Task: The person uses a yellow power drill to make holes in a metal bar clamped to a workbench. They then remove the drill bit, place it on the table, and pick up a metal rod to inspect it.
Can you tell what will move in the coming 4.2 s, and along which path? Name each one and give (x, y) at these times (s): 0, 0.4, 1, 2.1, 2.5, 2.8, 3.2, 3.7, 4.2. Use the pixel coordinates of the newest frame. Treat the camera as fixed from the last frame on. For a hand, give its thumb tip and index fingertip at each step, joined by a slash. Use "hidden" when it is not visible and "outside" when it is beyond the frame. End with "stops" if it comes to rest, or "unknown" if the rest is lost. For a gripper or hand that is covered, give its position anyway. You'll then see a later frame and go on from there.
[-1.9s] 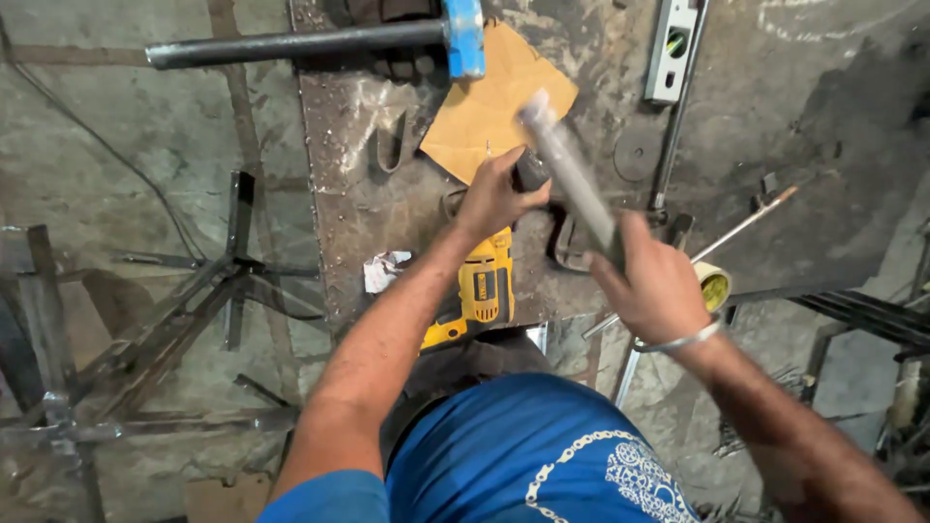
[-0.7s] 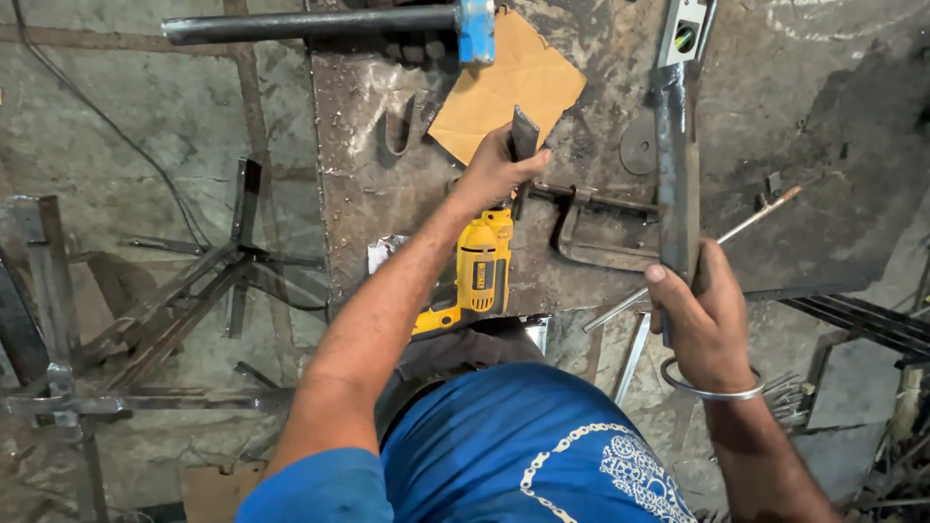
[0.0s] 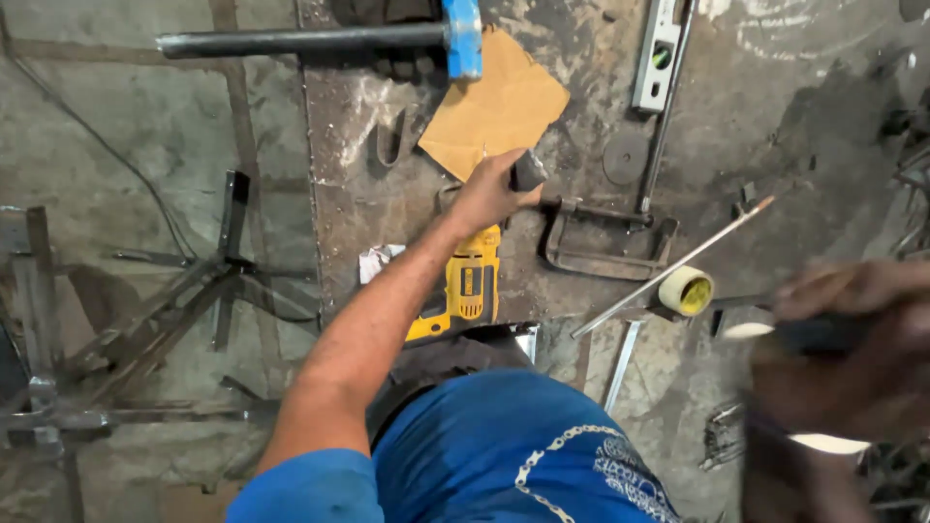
long steel angle bar: (821, 334) (711, 160) (638, 223) (733, 154) (643, 226) (647, 236) (592, 227) (613, 206) (626, 169)
short flat steel plate: (527, 173) (520, 176) (516, 162) (530, 182) (509, 160) (527, 168) (534, 185) (527, 207) (453, 123)
left hand: (544, 193)/(535, 167) (541, 190)/(533, 174) (537, 178)/(528, 171) (550, 202)/(547, 177) (536, 176)/(521, 175) (548, 187)/(538, 179) (549, 207)/(542, 197) (534, 225)/(544, 190) (482, 136)/(459, 133)
right hand: (631, 284)/(658, 276) (664, 242)/(683, 245) (618, 287)/(628, 291) (679, 254)/(695, 249) (627, 291)/(633, 292) (626, 301)/(633, 304) (597, 288)/(621, 285) (620, 285)/(644, 271) (614, 219)/(632, 224)

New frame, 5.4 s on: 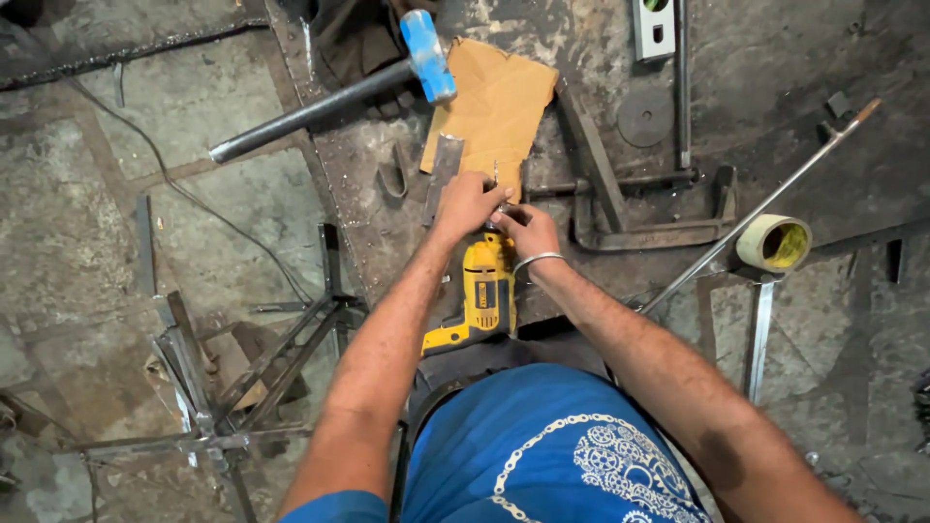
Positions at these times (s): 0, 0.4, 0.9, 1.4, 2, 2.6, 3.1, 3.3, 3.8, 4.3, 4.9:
long steel angle bar: (591, 157) (591, 157) (606, 213) (616, 244) (640, 208) (604, 152) (682, 116) (643, 171) (636, 205) (633, 144) (646, 108)
short flat steel plate: (442, 177) (449, 164) (465, 159) (523, 156) (527, 180) (533, 191) (516, 181) (458, 170) (497, 168) (518, 173) (435, 165)
left hand: (509, 191)/(489, 195) (467, 173)/(434, 153) (463, 157)/(459, 143) (536, 158)/(527, 142) (539, 188)/(524, 171) (541, 199)/(522, 172) (534, 181)/(513, 169) (492, 165)/(478, 170) (526, 176)/(506, 173) (541, 180)/(516, 163) (500, 165)/(478, 167)
right hand: (495, 218)/(499, 215) (594, 176)/(633, 147) (599, 244)/(618, 238) (613, 276)/(624, 269) (624, 265)/(633, 245) (632, 238)/(665, 199) (655, 208)/(679, 205) (636, 234)/(651, 236) (625, 266)/(637, 262) (615, 226)/(638, 218) (500, 229)/(523, 223)

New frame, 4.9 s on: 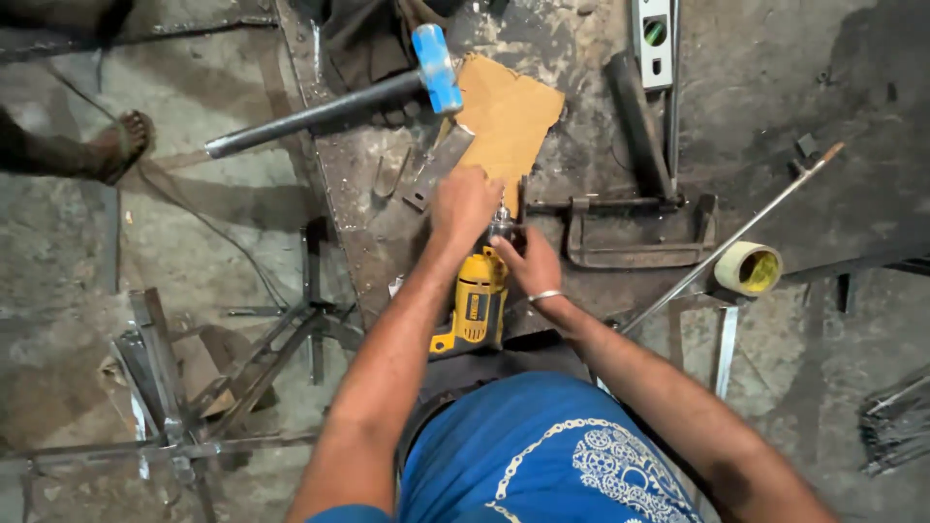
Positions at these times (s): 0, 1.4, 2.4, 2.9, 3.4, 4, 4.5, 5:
steel twist drill bit: (501, 199) (560, 147) (573, 127) (581, 117) stops
left hand: (502, 177)/(479, 178) (500, 178)/(488, 169) (513, 279)/(471, 253) (516, 280)/(485, 262) (515, 265)/(482, 247) (517, 252)/(489, 250) stops
right hand: (496, 240)/(518, 236) (560, 159)/(561, 160) unknown

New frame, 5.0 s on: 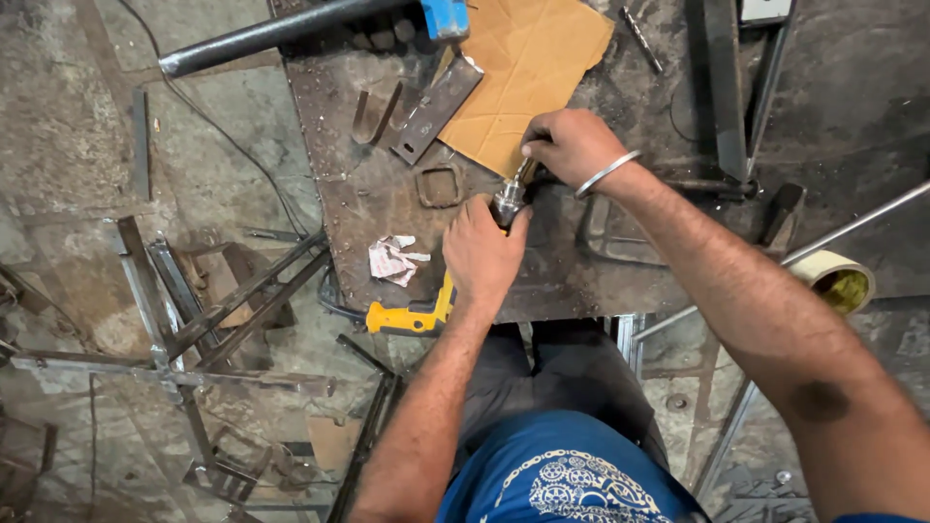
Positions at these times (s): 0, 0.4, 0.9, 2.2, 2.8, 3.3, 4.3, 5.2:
yellow power drill: (468, 280) (469, 281) (469, 278) (470, 299) (480, 308) (477, 308) (474, 325) (470, 325)
short steel drill bit: (523, 164) (522, 165) (577, 169) (535, 199) (534, 205) hidden hidden (542, 252)
left hand: (526, 211)/(491, 206) (522, 211)/(498, 206) (527, 213)/(492, 197) (517, 241)/(502, 234) (515, 241)/(501, 228) (535, 263)/(525, 256) (536, 304)/(540, 297) (548, 288)/(510, 279)
right hand: (527, 151)/(529, 145) (521, 150)/(523, 143) (543, 139)/(546, 155) (507, 209)/(523, 211) (518, 213)/(533, 219) (527, 236)/(543, 240) (525, 260)/(538, 255) (550, 242)/(557, 227)

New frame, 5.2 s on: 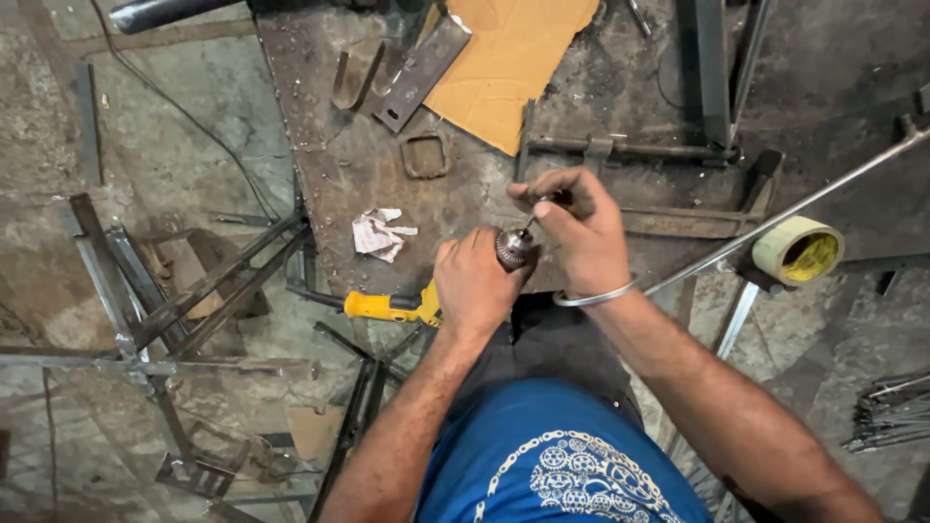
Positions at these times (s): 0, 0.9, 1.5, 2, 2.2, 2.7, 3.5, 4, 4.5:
short steel drill bit: (535, 216) (539, 213) (536, 206) (535, 195) (536, 185) (537, 183) (541, 181) (535, 185) (521, 145)
left hand: (539, 255)/(501, 247) (541, 249)/(503, 241) (538, 241)/(501, 239) (528, 248)/(512, 211) (528, 258)/(538, 230) (529, 255)/(522, 245) (533, 247)/(526, 239) (523, 252)/(532, 243) (519, 237)/(509, 217)
right hand: (543, 205)/(549, 189) (543, 209)/(546, 195) (546, 207)/(529, 183) (520, 222)/(511, 207) (519, 225)/(514, 201) (518, 216)/(521, 215) (513, 213)/(536, 217) (513, 220)/(534, 221) (520, 219)/(529, 213)

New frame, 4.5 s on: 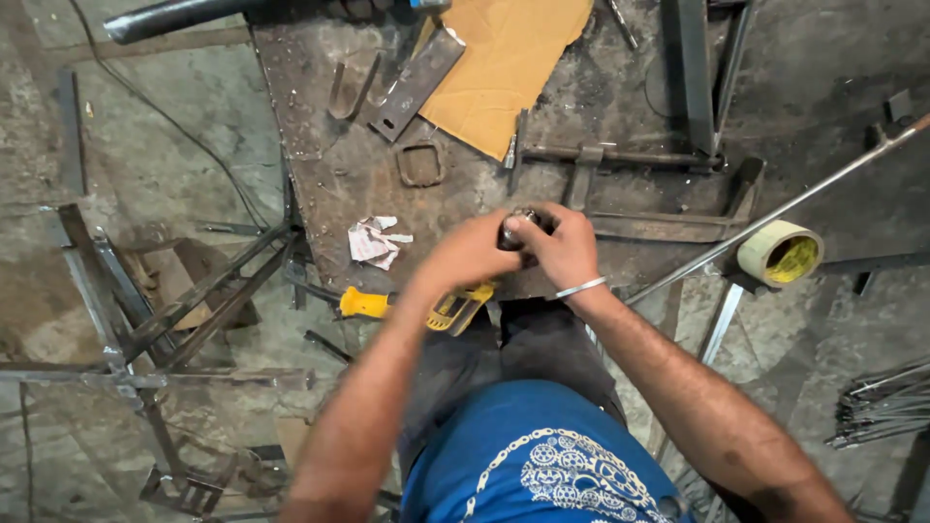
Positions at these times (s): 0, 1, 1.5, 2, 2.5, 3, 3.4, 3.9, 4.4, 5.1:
short steel drill bit: (511, 151) (511, 151) (517, 164) (522, 177) (527, 189) (520, 191) (517, 184) (515, 180) (525, 193) (528, 208)
left hand: (511, 240)/(501, 219) (526, 237)/(514, 231) (535, 236)/(497, 223) (535, 239)/(497, 226) (528, 236)/(498, 224) (526, 230)/(495, 218) (515, 235)/(492, 213) (524, 225)/(486, 212) (514, 231)/(496, 217) (519, 256)/(523, 243)
right hand: (512, 222)/(521, 216) (519, 208)/(530, 211) (521, 168)/(509, 157) (525, 184)/(509, 164) (533, 191)/(533, 175) (533, 199)/(522, 179) (509, 223)/(505, 211) (504, 192)/(514, 201) (500, 204)/(530, 212) (505, 221)/(533, 216)

